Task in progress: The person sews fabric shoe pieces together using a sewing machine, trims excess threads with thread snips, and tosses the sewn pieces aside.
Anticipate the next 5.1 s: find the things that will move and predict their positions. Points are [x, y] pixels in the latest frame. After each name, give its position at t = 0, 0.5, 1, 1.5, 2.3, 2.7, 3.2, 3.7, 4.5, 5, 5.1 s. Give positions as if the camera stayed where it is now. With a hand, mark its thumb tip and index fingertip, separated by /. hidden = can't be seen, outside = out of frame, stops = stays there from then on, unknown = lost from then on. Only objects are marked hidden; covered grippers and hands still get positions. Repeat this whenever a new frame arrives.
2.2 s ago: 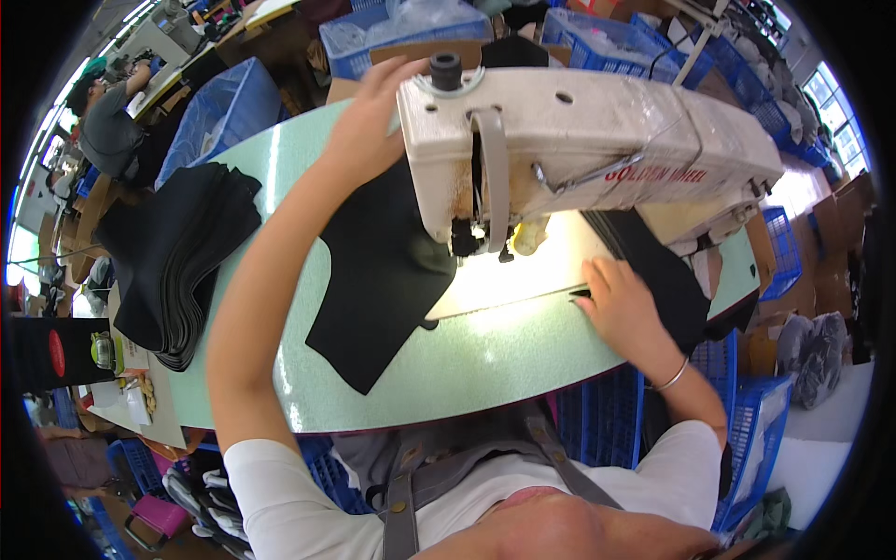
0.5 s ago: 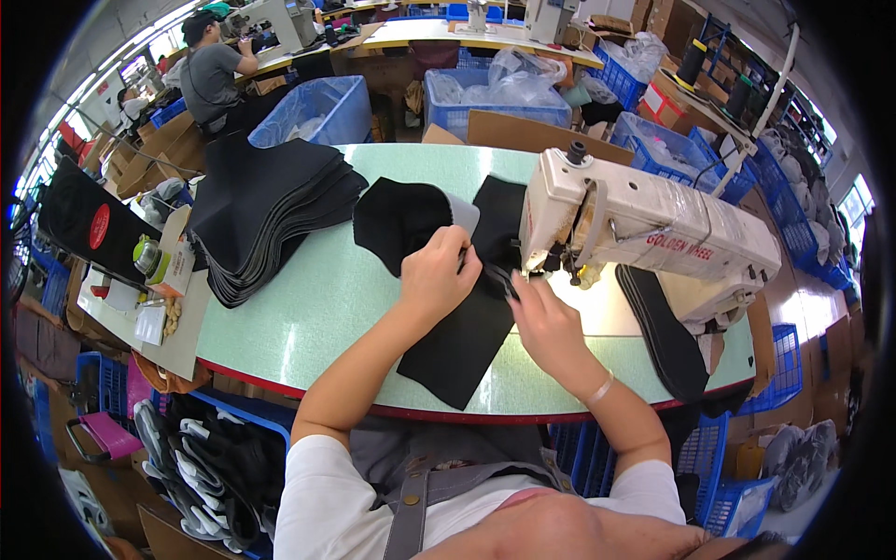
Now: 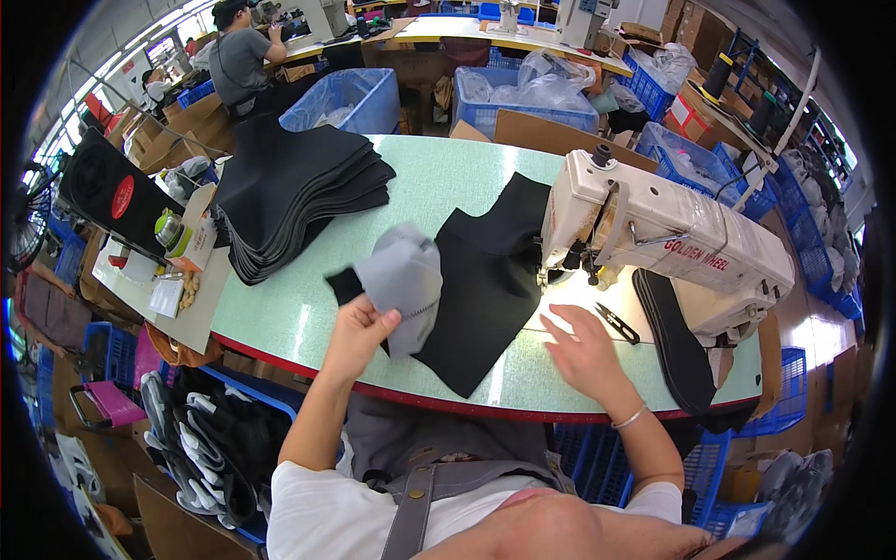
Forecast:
sewn grey and black fabric bootie: [399, 284] [403, 391] [396, 320] [404, 359] [461, 405] [755, 425] hidden hidden hidden hidden hidden
black fabric shoe upper with grey lining: [483, 280] [483, 280] [483, 280] [483, 280] [483, 280] [495, 278] [477, 273] [490, 242] [491, 250] stops
left hand: [400, 311]/[402, 301] [365, 399]/[415, 343] [348, 355]/[386, 300] [413, 415]/[444, 346] [497, 452]/[531, 426] [452, 392]/[483, 350] [425, 364]/[464, 329] [478, 320]/[505, 302] [502, 307]/[506, 304] [493, 322]/[528, 300] [494, 320]/[528, 299]
right hand: [551, 346]/[544, 319] [446, 339]/[441, 334] [491, 306]/[481, 270] [431, 440]/[425, 435] [519, 411]/[538, 394] [819, 444]/[801, 466] [722, 343]/[723, 326] [604, 279]/[594, 266] [570, 311]/[562, 311] [573, 315]/[558, 302] [564, 320]/[556, 305]

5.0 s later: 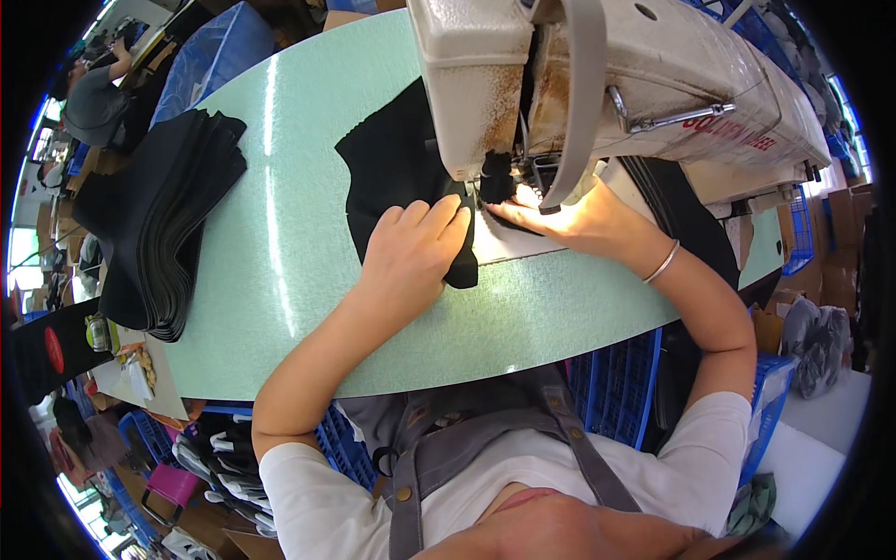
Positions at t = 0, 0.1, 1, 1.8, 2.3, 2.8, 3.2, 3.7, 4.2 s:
black fabric shoe upper with grey lining: [399, 165] [397, 164] [394, 160] [403, 169] [401, 161] [406, 167] [404, 154] stops
left hand: [428, 258]/[462, 216] [427, 255]/[462, 215] [446, 248]/[469, 219] [423, 262]/[443, 243] [438, 251]/[461, 211] [443, 256]/[470, 223] [437, 253]/[464, 221] [451, 241]/[465, 219] [443, 250]/[467, 228]
right hand: [534, 213]/[507, 203] [523, 226]/[504, 210] [501, 229]/[486, 205] [539, 225]/[497, 215] [520, 231]/[513, 219] [523, 239]/[498, 213] [510, 242]/[495, 210] [512, 234]/[497, 200] [519, 238]/[496, 217]

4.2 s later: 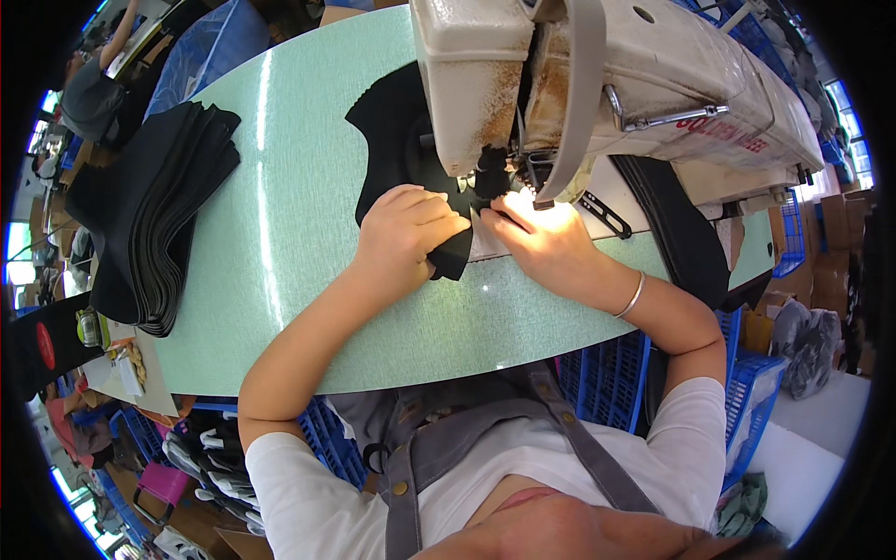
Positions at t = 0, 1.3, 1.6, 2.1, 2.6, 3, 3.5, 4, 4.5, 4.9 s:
black fabric shoe upper with grey lining: [400, 143] [400, 143] [397, 138] [394, 125] [403, 124] [408, 136] [420, 159] [424, 148] [416, 140] [418, 126]
left hand: [436, 247]/[460, 224] [435, 242]/[461, 213] [433, 243]/[459, 216] [439, 228]/[458, 213] [444, 220]/[456, 210] [444, 221]/[457, 212] [442, 230]/[459, 218] [442, 217]/[455, 208] [442, 208]/[450, 200] [417, 202]/[428, 188]
right hand: [512, 235]/[489, 214] [505, 236]/[484, 205] [506, 240]/[485, 209] [521, 208]/[506, 186] [509, 217]/[493, 204] [552, 188]/[544, 172] [525, 228]/[512, 216] [509, 236]/[488, 217] [499, 232]/[474, 210] [502, 226]/[476, 207]

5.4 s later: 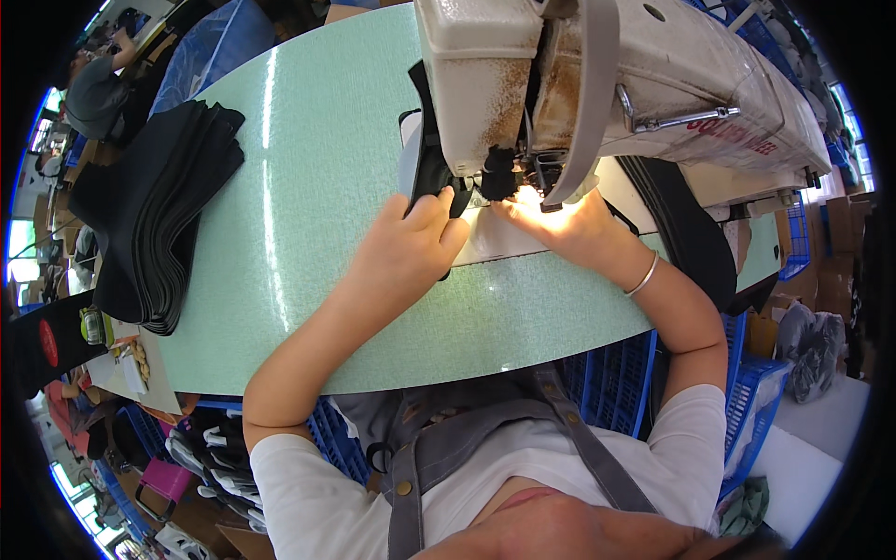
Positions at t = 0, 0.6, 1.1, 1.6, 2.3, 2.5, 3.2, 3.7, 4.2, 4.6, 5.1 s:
black fabric shoe upper with grey lining: [431, 154] [427, 152] [431, 137] [431, 149] [432, 155] [429, 157] [430, 156] [430, 152] [426, 140] [427, 129] [417, 123]
left hand: [435, 243]/[439, 237] [442, 236]/[442, 241] [424, 222]/[437, 207] [425, 245]/[440, 236] [447, 252]/[458, 236] [444, 248]/[459, 230] [448, 245]/[465, 229] [454, 241]/[467, 217] [441, 221]/[454, 198] [440, 209]/[453, 184] [178, 165]/[162, 157]
right hand: [520, 212]/[502, 201] [512, 205]/[490, 196] [537, 205]/[521, 187] [531, 209]/[516, 204] [526, 235]/[516, 218] [519, 232]/[503, 209] [517, 238]/[500, 220] [517, 239]/[498, 215] [517, 215]/[498, 197] [518, 202]/[498, 182] [620, 184]/[619, 159]

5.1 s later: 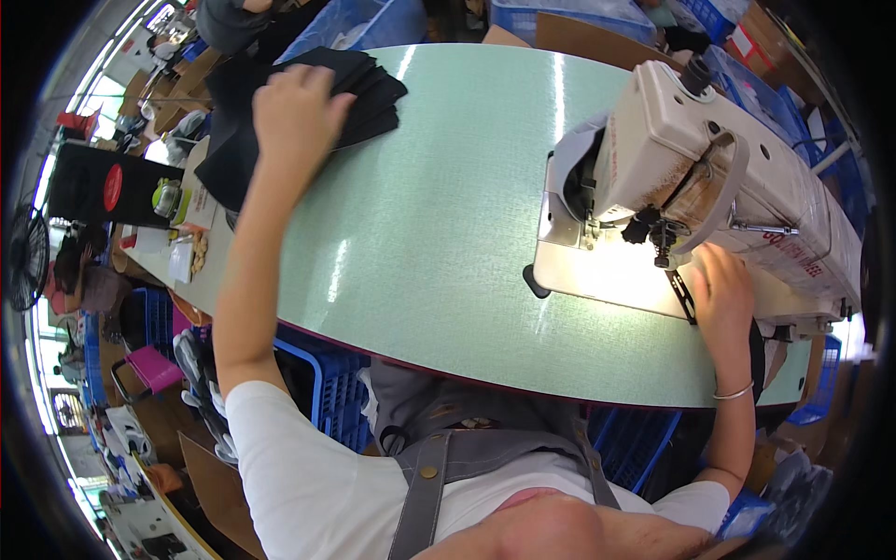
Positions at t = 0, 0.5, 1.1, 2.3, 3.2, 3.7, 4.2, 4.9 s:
black fabric shoe upper: hidden hidden [460, 324] [485, 359] [485, 344] [491, 344] [493, 326] [496, 302]
black fabric sole piece: hidden hidden [719, 275] [687, 306] [694, 291] [699, 291] [654, 342] [613, 344]
left hand: [342, 97]/[330, 82] [273, 91]/[256, 97] [523, 298]/[558, 272] [559, 326]/[578, 261] [568, 307]/[581, 242] [557, 320]/[580, 243] unknown
right hand: [698, 275]/[705, 253] [715, 259]/[723, 246] [718, 261]/[719, 252] [608, 293]/[600, 261] [609, 262]/[606, 245] [615, 271]/[620, 266] [612, 275]/[614, 267] [606, 283]/[602, 246]

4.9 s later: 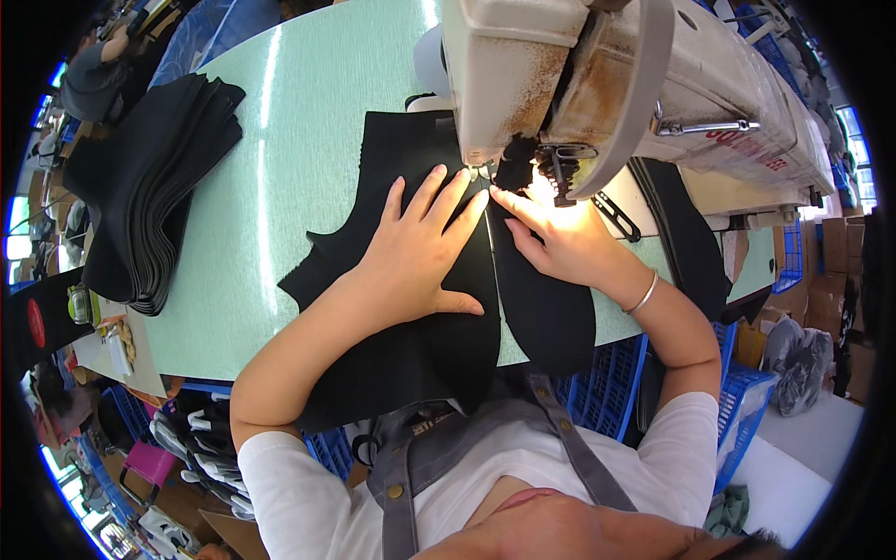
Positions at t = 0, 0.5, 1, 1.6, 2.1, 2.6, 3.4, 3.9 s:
black fabric shoe upper: [399, 287] [387, 244] [375, 211] [372, 179] [366, 156] [363, 141] [351, 152] [352, 159]
black fabric sole piece: [543, 291] [538, 279] [527, 257] [516, 220] [513, 211] [503, 199] [495, 185] hidden
left hand: [470, 307]/[471, 200] [454, 317]/[483, 219] [440, 359]/[464, 322] [445, 302]/[450, 293] [444, 270]/[451, 261] [444, 238]/[459, 229] [457, 213]/[469, 197] [462, 211]/[469, 195]

